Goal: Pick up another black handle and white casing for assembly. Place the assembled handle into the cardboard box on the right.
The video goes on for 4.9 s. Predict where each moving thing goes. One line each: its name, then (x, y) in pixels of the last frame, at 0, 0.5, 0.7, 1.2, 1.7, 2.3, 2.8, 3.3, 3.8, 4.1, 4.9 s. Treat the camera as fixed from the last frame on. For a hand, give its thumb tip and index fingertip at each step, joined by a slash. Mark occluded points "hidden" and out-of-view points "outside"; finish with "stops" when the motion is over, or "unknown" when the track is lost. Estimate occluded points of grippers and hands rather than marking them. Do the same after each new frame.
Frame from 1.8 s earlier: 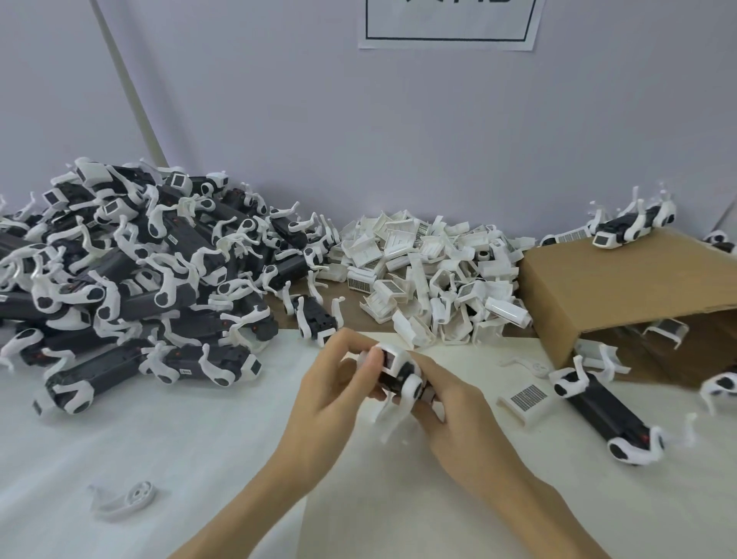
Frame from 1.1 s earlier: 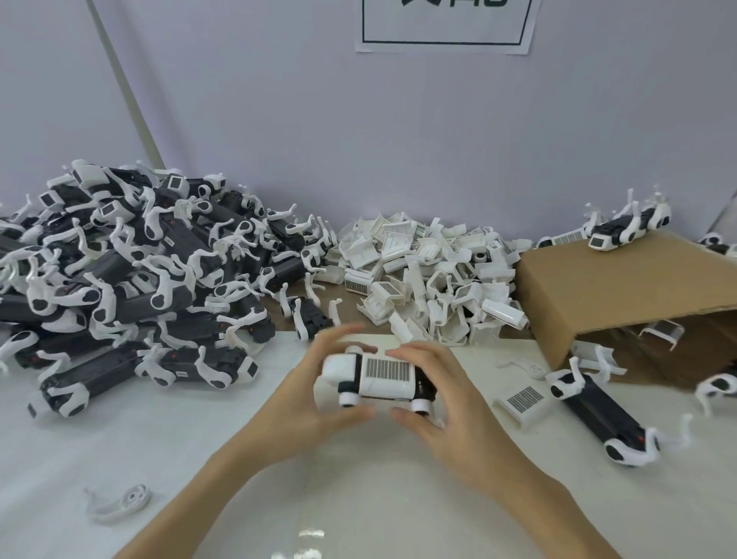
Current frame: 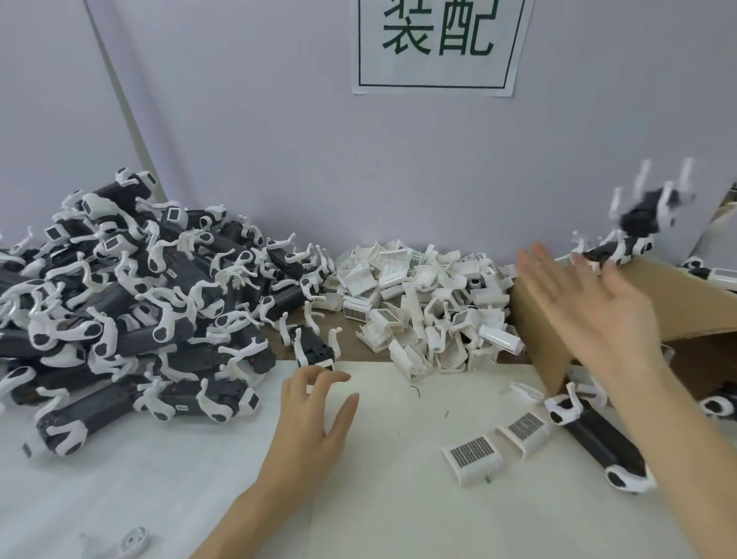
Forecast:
black handle with white legs: (311, 347) (311, 347) (311, 347) (345, 366) (402, 409) (403, 407) (411, 401) (397, 399) (389, 402) (397, 401) (408, 416)
left hand: (353, 399)/(353, 382) (355, 386)/(347, 338) (350, 366)/(328, 332) (347, 382)/(330, 378) (377, 395)/(370, 396) (367, 386)/(373, 388) (378, 391)/(374, 372) (349, 369)/(365, 365) (375, 400)/(349, 398) (376, 374)/(387, 400) (434, 435)/(398, 375)
right hand: (594, 256)/(560, 244) (472, 371)/(445, 372) (470, 373)/(445, 374) (471, 379)/(450, 379) (421, 406)/(421, 380) (430, 396)/(416, 391) (431, 383)/(429, 368) (416, 418)/(429, 360) (409, 430)/(405, 396) (440, 390)/(417, 410) (414, 446)/(389, 418)

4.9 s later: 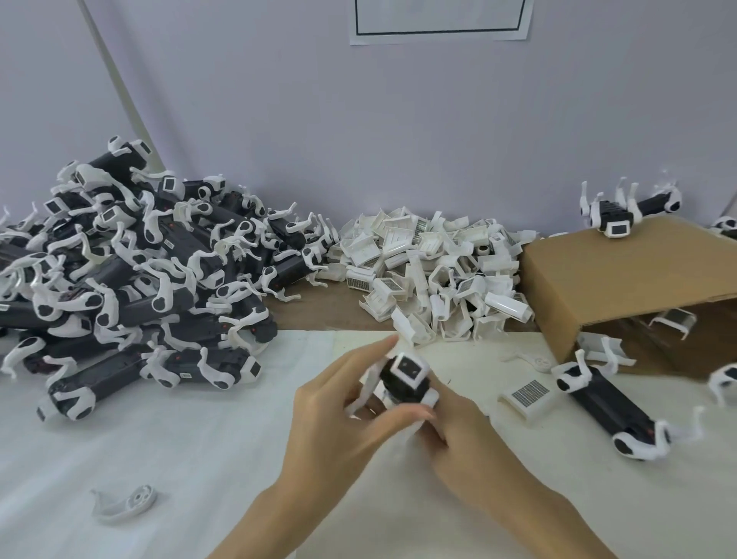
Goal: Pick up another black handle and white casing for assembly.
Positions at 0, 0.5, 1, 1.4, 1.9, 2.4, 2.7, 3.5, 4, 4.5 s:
black handle with white legs: (403, 382) (405, 384) (395, 371) (395, 373) (394, 385) (385, 388) (395, 382) (373, 355) (370, 362) (388, 378)
white casing with grid panel: (463, 429) (463, 429) (463, 429) (463, 429) (463, 429) (463, 429) (463, 429) (463, 429) (468, 390) (463, 350)
left hand: (427, 400)/(394, 341) (410, 371)/(408, 356) (381, 381)/(370, 324) (380, 385)/(369, 335) (362, 369)/(367, 344) (344, 336)/(342, 334) (402, 412)/(381, 354) (381, 380)/(353, 352) (373, 377)/(353, 361) (392, 406)/(370, 366)
right hand: (413, 412)/(388, 384) (411, 409)/(388, 380) (395, 415)/(416, 350) (406, 408)/(417, 345) (405, 377)/(415, 340) (416, 365)/(408, 361) (435, 347)/(425, 390) (453, 344)/(438, 343) (450, 395)/(436, 366) (445, 378)/(442, 321)

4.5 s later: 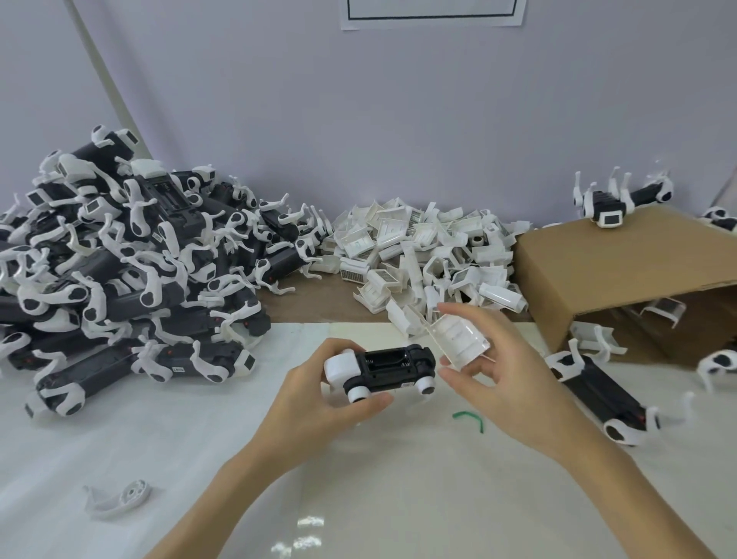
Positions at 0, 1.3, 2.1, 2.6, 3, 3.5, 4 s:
black handle with white legs: (383, 369) (393, 389) (392, 377) (384, 362) (359, 360) (358, 361) (370, 367)
white casing with grid panel: (458, 340) (399, 390) (397, 376) (386, 361) (501, 344) (512, 322) (512, 322)
white casing with grid panel: (404, 318) (404, 318) (404, 318) (404, 318) (404, 318) (406, 320) (426, 326)
left hand: (387, 397)/(365, 358) (384, 371)/(379, 356) (369, 352)/(377, 339) (359, 343)/(367, 325) (334, 337)/(341, 320) (334, 338)/(340, 324) (340, 344)/(358, 327)
right hand: (440, 368)/(438, 311) (392, 420)/(396, 373) (393, 402)/(398, 358) (391, 381)/(397, 340) (504, 352)/(522, 305) (403, 329)/(412, 316) (452, 330)/(434, 337)

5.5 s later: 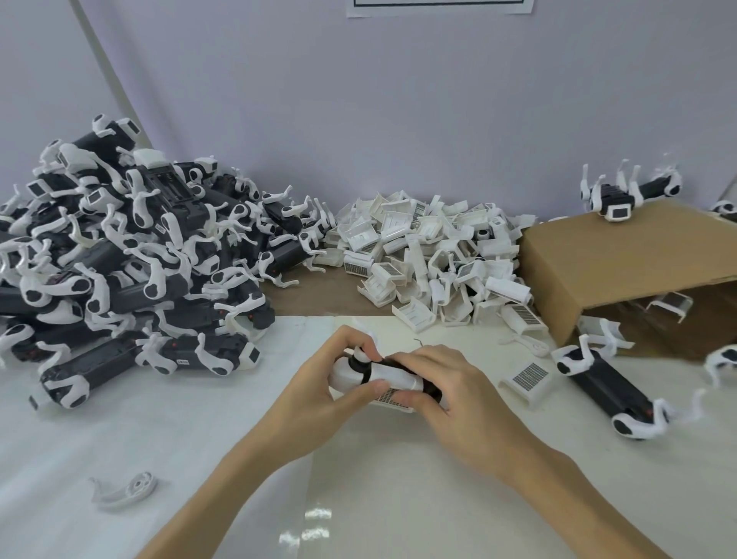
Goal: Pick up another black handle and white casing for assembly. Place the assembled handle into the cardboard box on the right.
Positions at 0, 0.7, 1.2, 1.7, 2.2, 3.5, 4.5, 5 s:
black handle with white legs: (386, 379) (391, 383) (374, 367) (375, 360) (398, 381) (398, 348) (423, 333) outside
white casing with grid panel: (394, 386) (393, 387) (378, 370) (379, 359) (404, 386) hidden hidden hidden
white casing with grid panel: (529, 382) (529, 382) (525, 354) (523, 334) stops
left hand: (382, 383)/(372, 356) (387, 391)/(386, 347) (372, 372)/(366, 337) (372, 358)/(362, 333) (395, 388)/(392, 357) (366, 328)/(371, 351) (348, 327)/(371, 347) (273, 370)/(251, 332)
right hand: (394, 391)/(385, 363) (385, 405)/(390, 377) (467, 357)/(468, 333) (527, 354)/(516, 321) (389, 408)/(392, 358) (423, 371)/(404, 331) (446, 303)/(428, 336) (544, 263)/(501, 264)

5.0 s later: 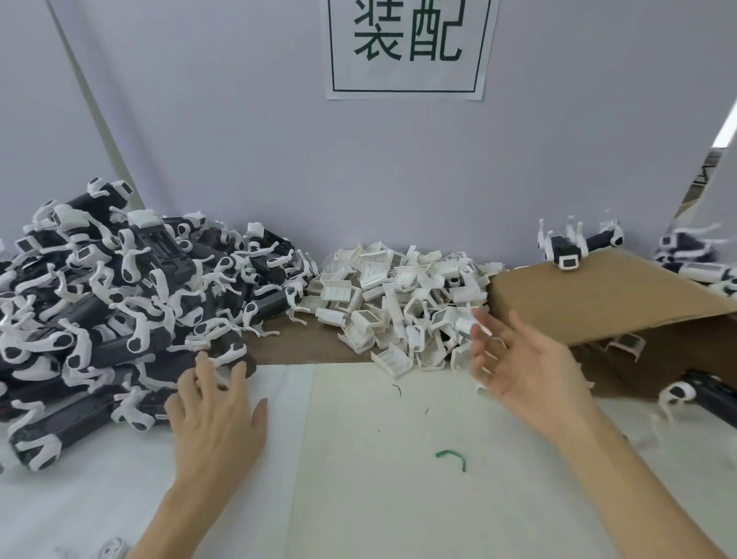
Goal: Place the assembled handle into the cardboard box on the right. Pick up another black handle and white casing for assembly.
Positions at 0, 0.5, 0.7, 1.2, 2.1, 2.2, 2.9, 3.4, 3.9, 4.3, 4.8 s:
black handle with white legs: (161, 405) (236, 418) (308, 414) (369, 415) (365, 402) (372, 400) (390, 388) (375, 390) (380, 392) (386, 397) (374, 401)
left hand: (254, 421)/(233, 382) (296, 406)/(325, 397) (361, 428)/(381, 434) (350, 386)/(330, 345) (352, 389)/(351, 384) (361, 418)/(352, 369) (336, 378)/(357, 377) (362, 401)/(354, 359) (372, 420)/(383, 384) (400, 440)/(385, 369) (351, 375)/(369, 391)
right hand: (504, 312)/(467, 312) (420, 381)/(397, 388) (386, 428)/(379, 398) (384, 407)/(390, 383) (406, 383)/(390, 377) (424, 363)/(384, 376) (415, 395)/(413, 366) (395, 388)/(410, 364) (380, 424)/(384, 386) (398, 418)/(390, 383) (402, 413)/(387, 365)

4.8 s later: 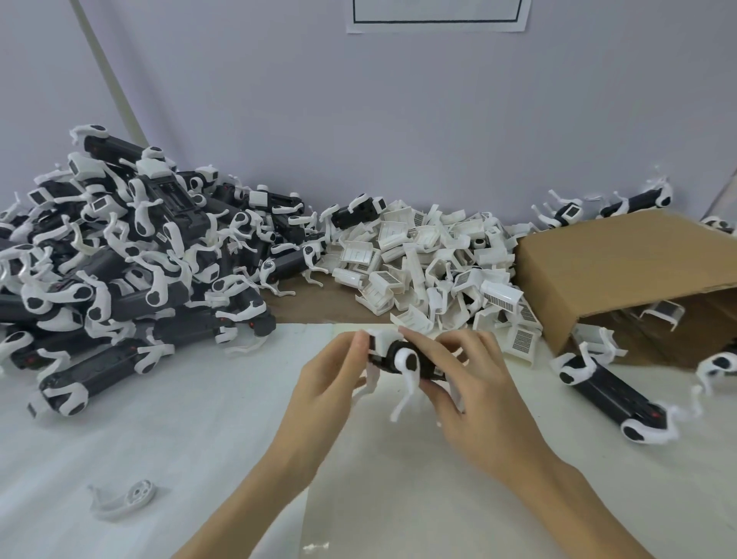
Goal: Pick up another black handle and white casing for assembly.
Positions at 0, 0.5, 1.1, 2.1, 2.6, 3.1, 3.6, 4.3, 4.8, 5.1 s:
black handle with white legs: (409, 358) (389, 355) (389, 357) (398, 361) (408, 366) (361, 363) (360, 363) (387, 382) (392, 381) (392, 385)
white casing with grid panel: (412, 320) (412, 320) (412, 320) (412, 320) (412, 320) (412, 320) (408, 328) (419, 365) (407, 377) (398, 381)
left hand: (374, 334)/(392, 351) (370, 366)/(371, 331) (374, 376)/(370, 322) (404, 368)/(393, 352) (363, 335)/(402, 332) (356, 342)/(343, 343) (356, 348)/(343, 349) (367, 363)/(366, 343) (371, 357)/(374, 340) (370, 355)/(383, 341)
right hand: (424, 375)/(410, 325) (412, 389)/(411, 334) (420, 377)/(430, 322) (440, 352)/(411, 353) (451, 350)/(422, 350) (442, 325)/(421, 319) (421, 327)/(420, 325) (441, 342)/(429, 365) (427, 358)/(422, 369) (422, 366)/(421, 382)

